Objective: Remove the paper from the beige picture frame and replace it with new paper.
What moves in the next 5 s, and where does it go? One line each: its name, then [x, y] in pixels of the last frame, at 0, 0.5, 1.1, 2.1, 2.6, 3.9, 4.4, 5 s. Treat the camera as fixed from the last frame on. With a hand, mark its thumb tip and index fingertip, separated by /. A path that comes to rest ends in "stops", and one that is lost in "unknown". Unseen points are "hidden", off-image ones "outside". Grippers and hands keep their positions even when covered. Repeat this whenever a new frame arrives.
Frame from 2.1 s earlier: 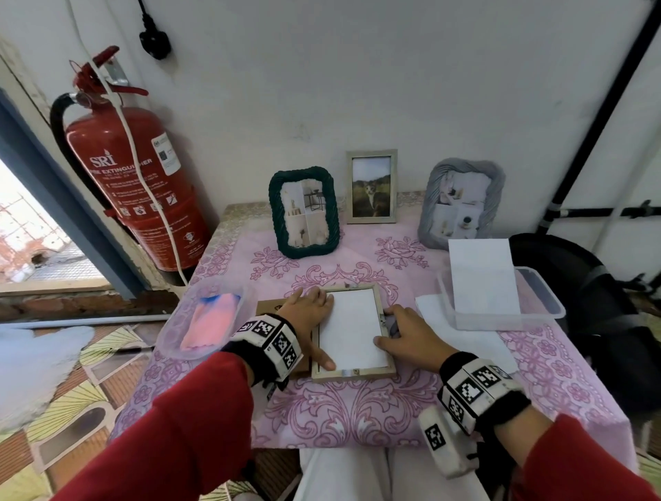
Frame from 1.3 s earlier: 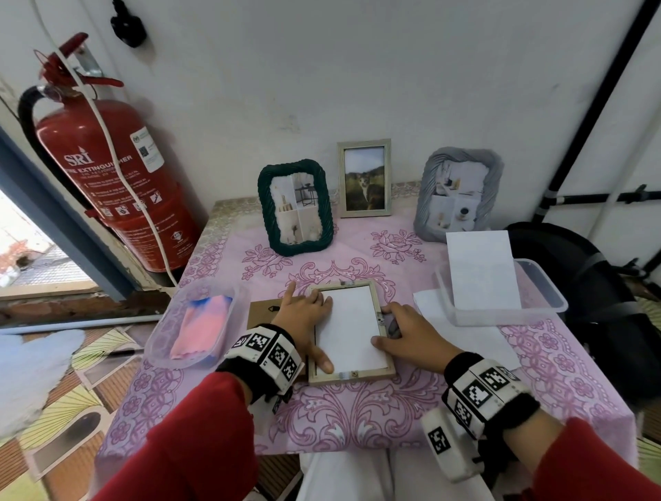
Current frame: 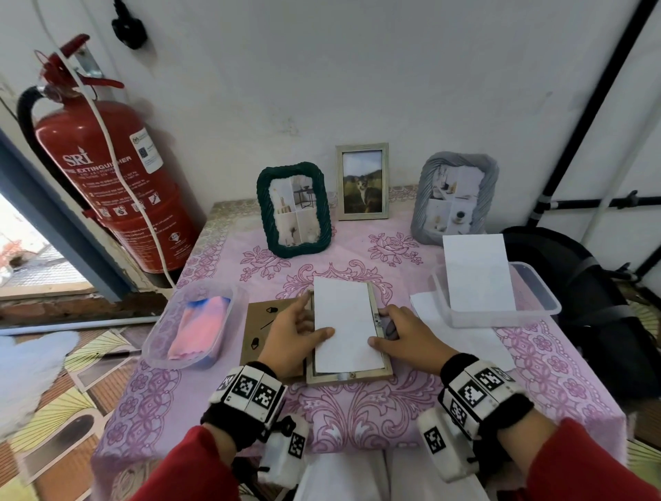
white paper sheet: [346, 325] [341, 319] [386, 311] [465, 338] [462, 331] stops
animal photo with white back: [479, 277] [479, 277] [479, 277] [479, 277] [483, 279] [477, 235] [399, 268] [347, 315]
left hand: [330, 331]/[316, 292] [321, 319]/[312, 300] [354, 306]/[351, 292] [432, 331]/[421, 309] [454, 283]/[451, 262] [431, 252]/[434, 214] [356, 278]/[352, 240] [316, 322]/[309, 293]
right hand: [368, 338]/[375, 312] [369, 336]/[378, 310] [487, 323]/[472, 304] [498, 322]/[488, 319] [517, 292]/[500, 273] [498, 255]/[507, 224] [415, 271]/[422, 243] [371, 318]/[375, 288]

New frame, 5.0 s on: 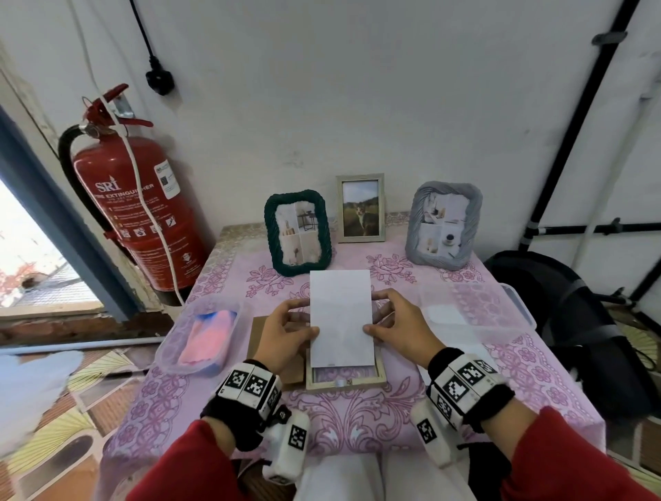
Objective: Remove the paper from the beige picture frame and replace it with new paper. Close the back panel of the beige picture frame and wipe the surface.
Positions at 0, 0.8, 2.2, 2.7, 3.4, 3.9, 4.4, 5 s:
animal photo with white back: [342, 318] [339, 336] [338, 340] [338, 340] [338, 340] hidden hidden hidden
brown frame back panel: [264, 343] [264, 343] [279, 346] [278, 334] [329, 331] [343, 339] stops
left hand: [316, 332]/[310, 306] [328, 355]/[310, 323] [271, 339]/[260, 317] [265, 317]/[263, 304] [312, 328]/[304, 315] [324, 342]/[312, 325] [319, 343]/[306, 326] [307, 328]/[305, 329]
right hand: [366, 328]/[370, 301] [361, 350]/[368, 319] [373, 355]/[371, 320] [373, 355]/[373, 319] [373, 356]/[372, 319] [374, 341]/[370, 319] [371, 342]/[369, 322] [371, 325]/[374, 324]

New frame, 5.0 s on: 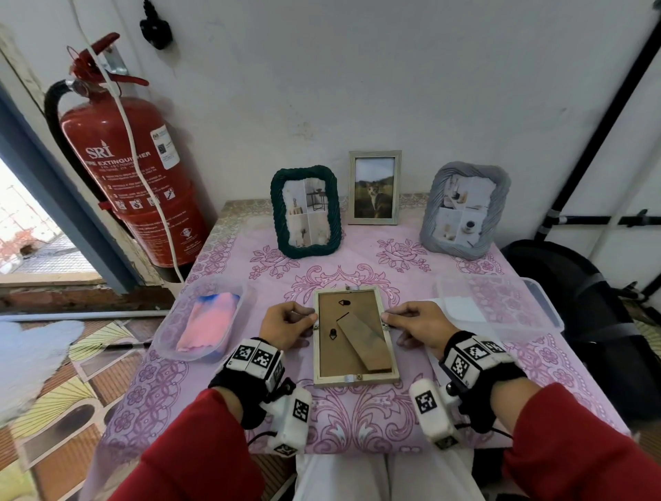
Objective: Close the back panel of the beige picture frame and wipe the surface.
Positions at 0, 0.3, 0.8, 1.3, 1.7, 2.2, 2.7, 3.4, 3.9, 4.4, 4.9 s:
left hand: [314, 316]/[312, 317] [319, 315]/[311, 315] [324, 315]/[311, 313] [321, 313]/[311, 314] [326, 318]/[313, 314] [338, 324]/[311, 306] [350, 384]/[307, 307] [349, 377]/[311, 310] [351, 378]/[313, 311] [353, 376]/[309, 313] [357, 364]/[310, 311]
right hand: [383, 316]/[385, 315] [378, 317]/[386, 317] [369, 321]/[382, 319] [379, 317]/[381, 315] [374, 320]/[378, 317] [374, 317]/[381, 317] [369, 299]/[362, 280] [371, 304]/[357, 288] [376, 307]/[362, 296] [376, 305]/[359, 295] [375, 306]/[355, 296]

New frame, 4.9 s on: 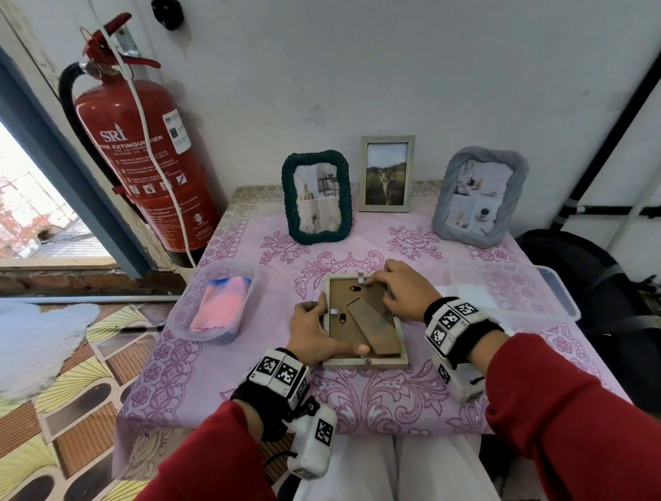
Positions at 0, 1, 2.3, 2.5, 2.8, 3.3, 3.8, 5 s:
beige picture frame: [364, 319] [364, 319] [364, 253] [382, 238] [396, 231] [386, 257] [356, 275] [353, 310]
animal photo with white back: hidden hidden hidden hidden [442, 219] [416, 257] [364, 279] [355, 315]
brown frame back panel: [364, 318] [364, 318] [379, 263] hidden hidden hidden hidden hidden
left hand: [367, 348]/[321, 297] [353, 339]/[318, 294] [375, 288]/[363, 244] [388, 282]/[376, 244] [391, 267]/[390, 235] [337, 254]/[340, 230] [319, 276]/[315, 256] [319, 307]/[310, 291]
right hand: [386, 292]/[365, 283] [387, 289]/[367, 283] [375, 219]/[379, 202] [381, 200]/[402, 190] [420, 181]/[437, 170] [434, 202]/[439, 198] [379, 293]/[389, 257] [375, 326]/[380, 284]

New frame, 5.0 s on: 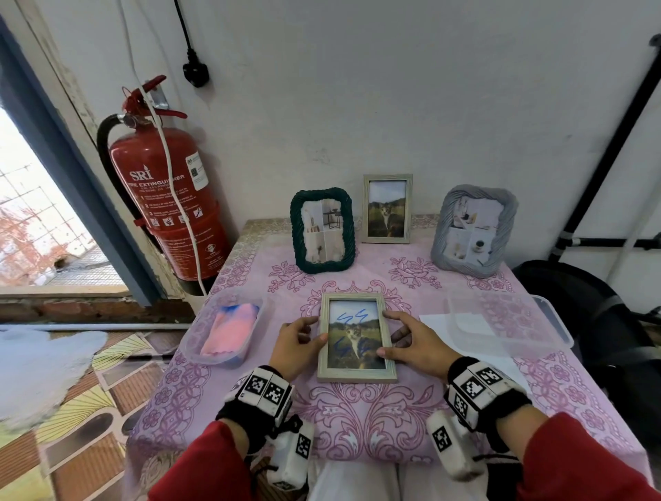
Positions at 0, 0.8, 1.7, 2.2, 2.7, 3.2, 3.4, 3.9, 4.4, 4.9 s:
animal photo with white back: [355, 335] [328, 308] stops
pink and blue cloth: [230, 330] [237, 323] [336, 292] [353, 330] [344, 332] [358, 345] [360, 322] [342, 350] [356, 318] [352, 351]
left hand: [323, 333]/[315, 318] [236, 340]/[234, 319] [334, 308]/[333, 287] [353, 336]/[350, 310] [335, 377]/[321, 314] [335, 375]/[322, 314] [334, 375]/[324, 313] stops
right hand: [377, 352]/[382, 312] [378, 350]/[382, 313] [376, 350]/[382, 313] [377, 350]/[382, 314] [336, 337]/[338, 315] [368, 348]/[354, 348] [361, 319]/[351, 315] [343, 353]/[336, 350] [360, 321]/[349, 314] [362, 361]/[348, 358]

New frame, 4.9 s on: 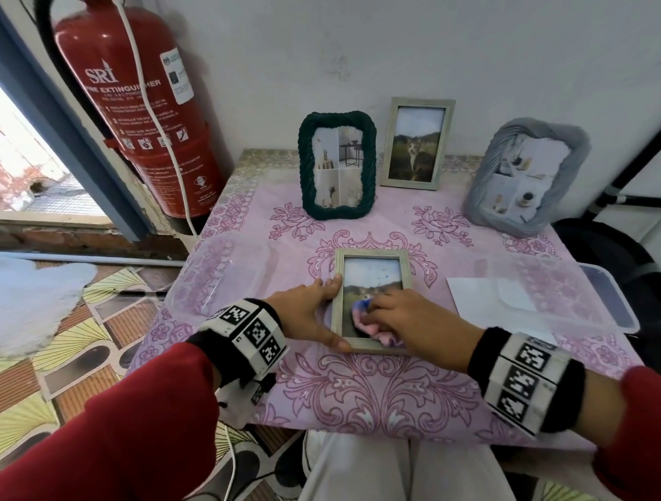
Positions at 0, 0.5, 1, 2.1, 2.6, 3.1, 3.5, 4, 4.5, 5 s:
pink and blue cloth: [373, 322] [377, 281] [362, 324] [384, 331] [379, 299] [361, 324] [379, 312] [373, 281] [385, 311] [384, 284]
right hand: [380, 330]/[363, 324] [385, 282]/[368, 266] [368, 331]/[356, 326] [392, 333]/[375, 329] [391, 298]/[377, 287] [382, 336]/[356, 328] [405, 333]/[394, 325] [374, 275]/[362, 269] [380, 321]/[377, 309] [380, 279]/[380, 278]

